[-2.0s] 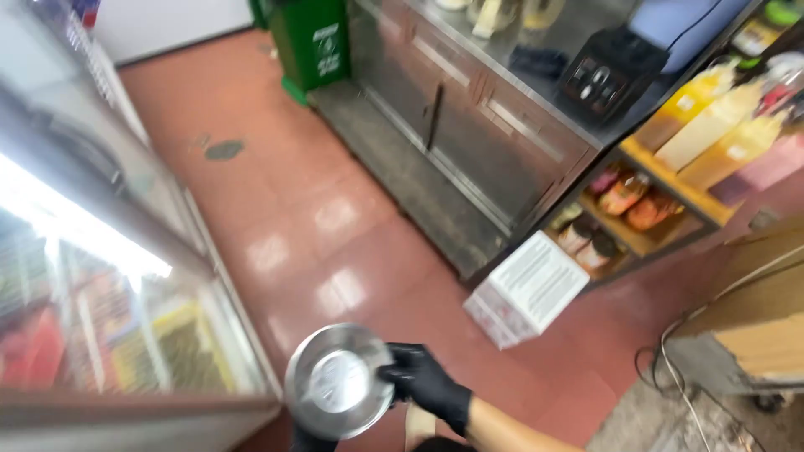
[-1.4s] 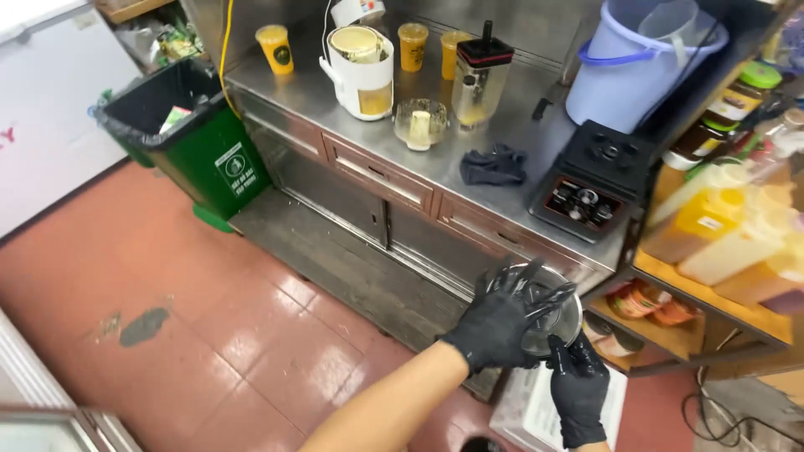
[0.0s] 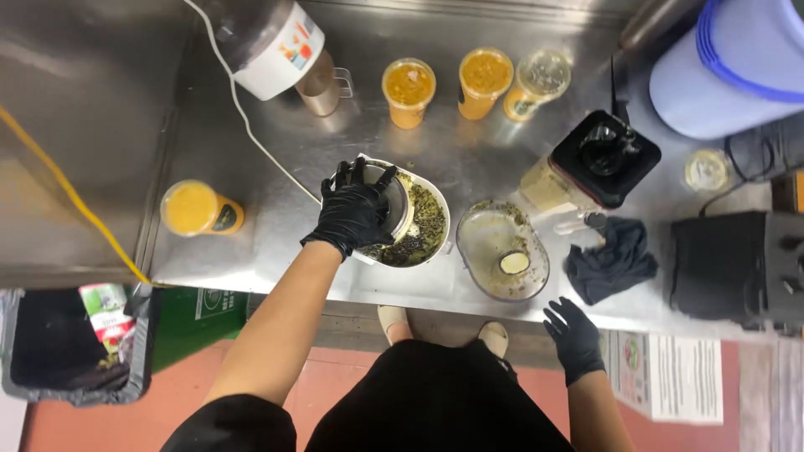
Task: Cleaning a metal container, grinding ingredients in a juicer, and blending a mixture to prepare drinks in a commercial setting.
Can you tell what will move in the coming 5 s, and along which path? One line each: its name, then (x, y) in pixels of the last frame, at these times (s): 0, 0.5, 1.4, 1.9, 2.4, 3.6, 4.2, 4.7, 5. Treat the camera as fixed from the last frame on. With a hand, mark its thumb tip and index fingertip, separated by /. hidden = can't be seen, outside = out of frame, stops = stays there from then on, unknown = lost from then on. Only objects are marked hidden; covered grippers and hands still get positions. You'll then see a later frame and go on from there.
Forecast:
round metal juicer strainer basket: (374, 201) (357, 196) (352, 222) hidden hidden hidden hidden hidden hidden
clear juicer lid with white pusher: (502, 251) (490, 253) (433, 230) (369, 208) (377, 207) (364, 222) (400, 214) (384, 197) (402, 194)
white electric juicer body: (396, 216) (396, 216) (396, 216) (396, 216) (396, 216) (396, 216) (420, 231) (414, 223) (425, 231)
dark cleaning cloth: (612, 260) (612, 260) (612, 260) (612, 260) (612, 260) (612, 260) (606, 292) (484, 284) (401, 297)
left hand: (389, 241)/(396, 168) (393, 227)/(369, 165) (360, 261)/(407, 251) (304, 252)/(306, 241) (323, 249)/(323, 234) (315, 261)/(320, 257) (387, 201)/(366, 176) (363, 182)/(336, 168) (375, 176)/(352, 160)
right hand: (572, 308)/(561, 298) (491, 308)/(499, 303) (448, 270)/(472, 209) (342, 220)/(340, 174) (355, 178)/(347, 150) (431, 260)/(431, 257) (605, 274)/(639, 259) (449, 292)/(495, 263) (385, 298)/(385, 276)

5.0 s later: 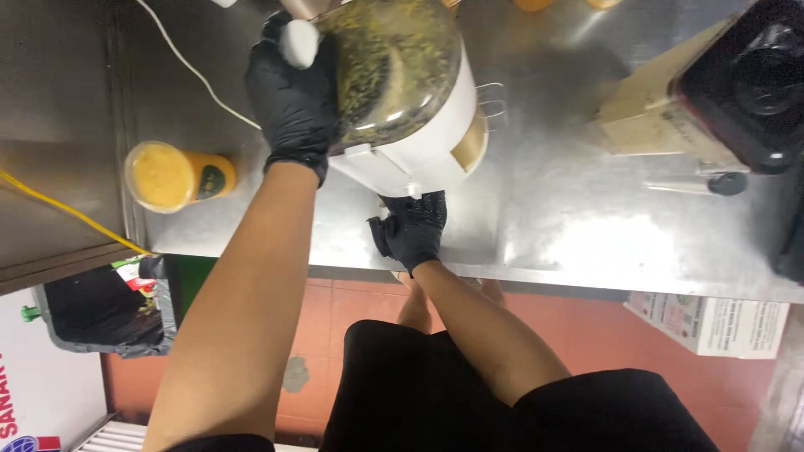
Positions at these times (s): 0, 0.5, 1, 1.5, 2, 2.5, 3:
clear juicer lid with white pusher: (377, 69) (374, 58) (373, 63) (376, 60) (357, 47) (419, 84) (347, 78)
white electric juicer body: (421, 126) (428, 121) (431, 116) (442, 101) (430, 96) (447, 105) (347, 94)
dark cleaning cloth: (408, 221) (452, 215) (511, 206) (514, 53) (427, 243) (632, 191) (289, 204)
left hand: (327, 37)/(289, 16) (318, 37)/(277, 20) (331, 40)/(296, 11) (337, 34)/outside (319, 35)/(281, 2) (390, 69)/(343, 32) (293, 207)/(246, 159)
right hand: (384, 223)/(383, 197) (295, 227)/(284, 222) (502, 206)/(471, 203) (504, 73)/(505, 58) (427, 241)/(419, 228) (613, 206)/(613, 185) (284, 228)/(269, 209)

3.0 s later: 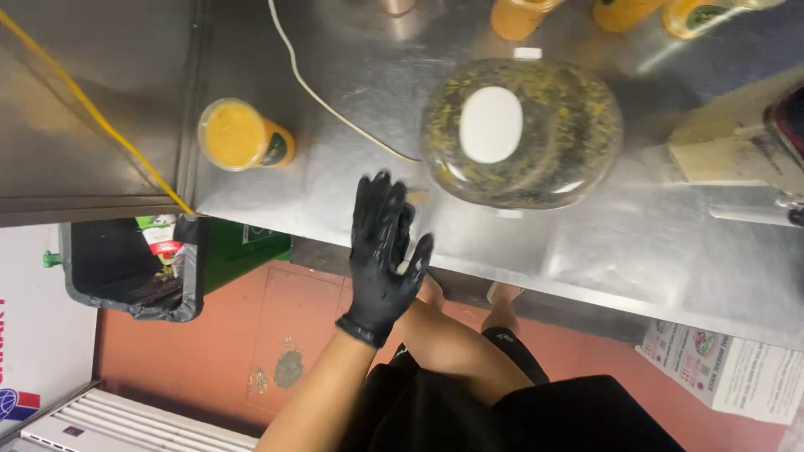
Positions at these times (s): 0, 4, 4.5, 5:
dark cleaning cloth: (402, 229) (613, 234) (613, 234) (589, 241)

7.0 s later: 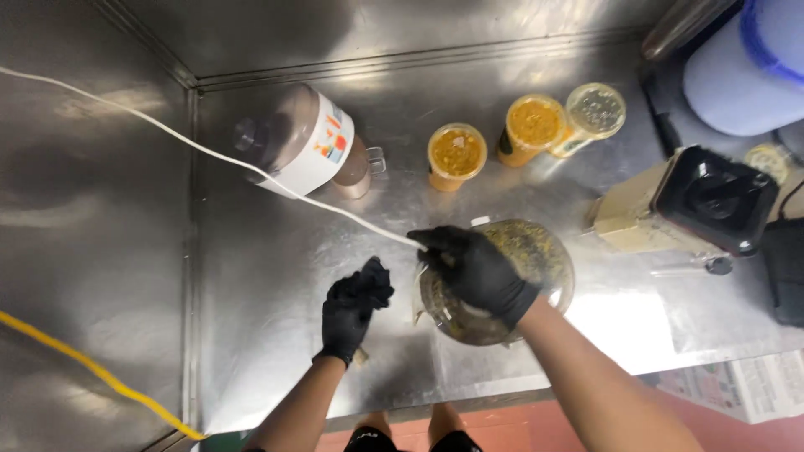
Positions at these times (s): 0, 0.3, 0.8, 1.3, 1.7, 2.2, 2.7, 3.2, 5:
dark cleaning cloth: (364, 289) (399, 193) (344, 234) (342, 255) (301, 260) (284, 344) (225, 190) (213, 261) (311, 271)
white power cord: (258, 171) (253, 169) (259, 165) (306, 189) (312, 193) (310, 175) (284, 164) (308, 173) (375, 208)
left hand: (372, 283)/(375, 261) (417, 193)/(418, 177) (361, 215)/(352, 201) (352, 263)/(347, 239) (302, 259)/(301, 240) (294, 346)/(289, 329) (242, 170)/(234, 168) (221, 257)/(214, 246) (304, 280)/(308, 260)
right hand: (425, 255)/(413, 230) (428, 264)/(413, 237) (442, 264)/(423, 235) (435, 259)/(419, 236) (437, 261)/(423, 240) (437, 253)/(424, 233) (425, 243)/(412, 216) (428, 246)/(418, 222) (436, 250)/(428, 235)

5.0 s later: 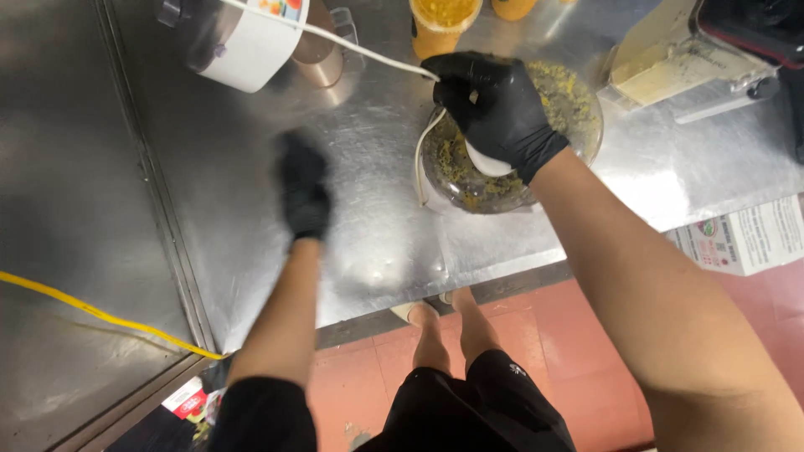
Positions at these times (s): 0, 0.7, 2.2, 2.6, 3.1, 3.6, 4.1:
dark cleaning cloth: (301, 166) (253, 258) (310, 245) stops
white power cord: (358, 50) (372, 45) (314, 112) stops
clear blender jar: (672, 56) (672, 56) (672, 56) (735, 72) outside outside outside
black blender lid with tamper: (754, 23) (754, 23) (754, 23) outside outside (736, 45) (706, 53)
left hand: (296, 177)/(296, 155) (294, 257)/(269, 234) (541, 248)/(533, 227) outside outside (699, 59)/(703, 36) (626, 133)/(613, 124)
right hand: (440, 86)/(428, 64) (455, 79)/(442, 61) (790, 53)/(764, 45) (779, 89)/(757, 90) outside outside outside

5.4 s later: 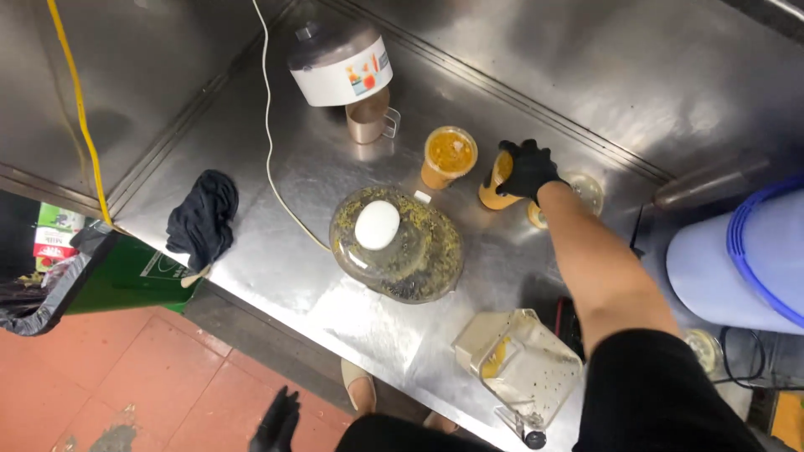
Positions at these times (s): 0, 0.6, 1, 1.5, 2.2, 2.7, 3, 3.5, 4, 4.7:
plastic cup of passion fruit pulp: (505, 180) (554, 363) (530, 436) (451, 381) (429, 346) (426, 353) (436, 362) (494, 387) (499, 390) (494, 401)
clear plastic cup lid: (515, 169) (599, 394) outside (628, 432) (593, 400) (579, 397) (566, 396) (556, 401) (556, 399) (584, 415)
left hand: (298, 410)/(289, 388) (504, 324)/(539, 311) (480, 379)/(516, 364) (410, 381)/(437, 361) (390, 345)/(398, 337) (403, 350)/(396, 339) (429, 364)/(414, 349) (507, 402)/(494, 375) (516, 417)/(513, 392) (511, 426)/(505, 401)
right hand: (501, 201)/(503, 146) outside/(553, 364) outside outside/(617, 367) (594, 433)/(595, 347) (568, 439)/(579, 347) (540, 436)/(576, 348) (513, 440)/(571, 366) (518, 438)/(576, 365) outside/(609, 368)

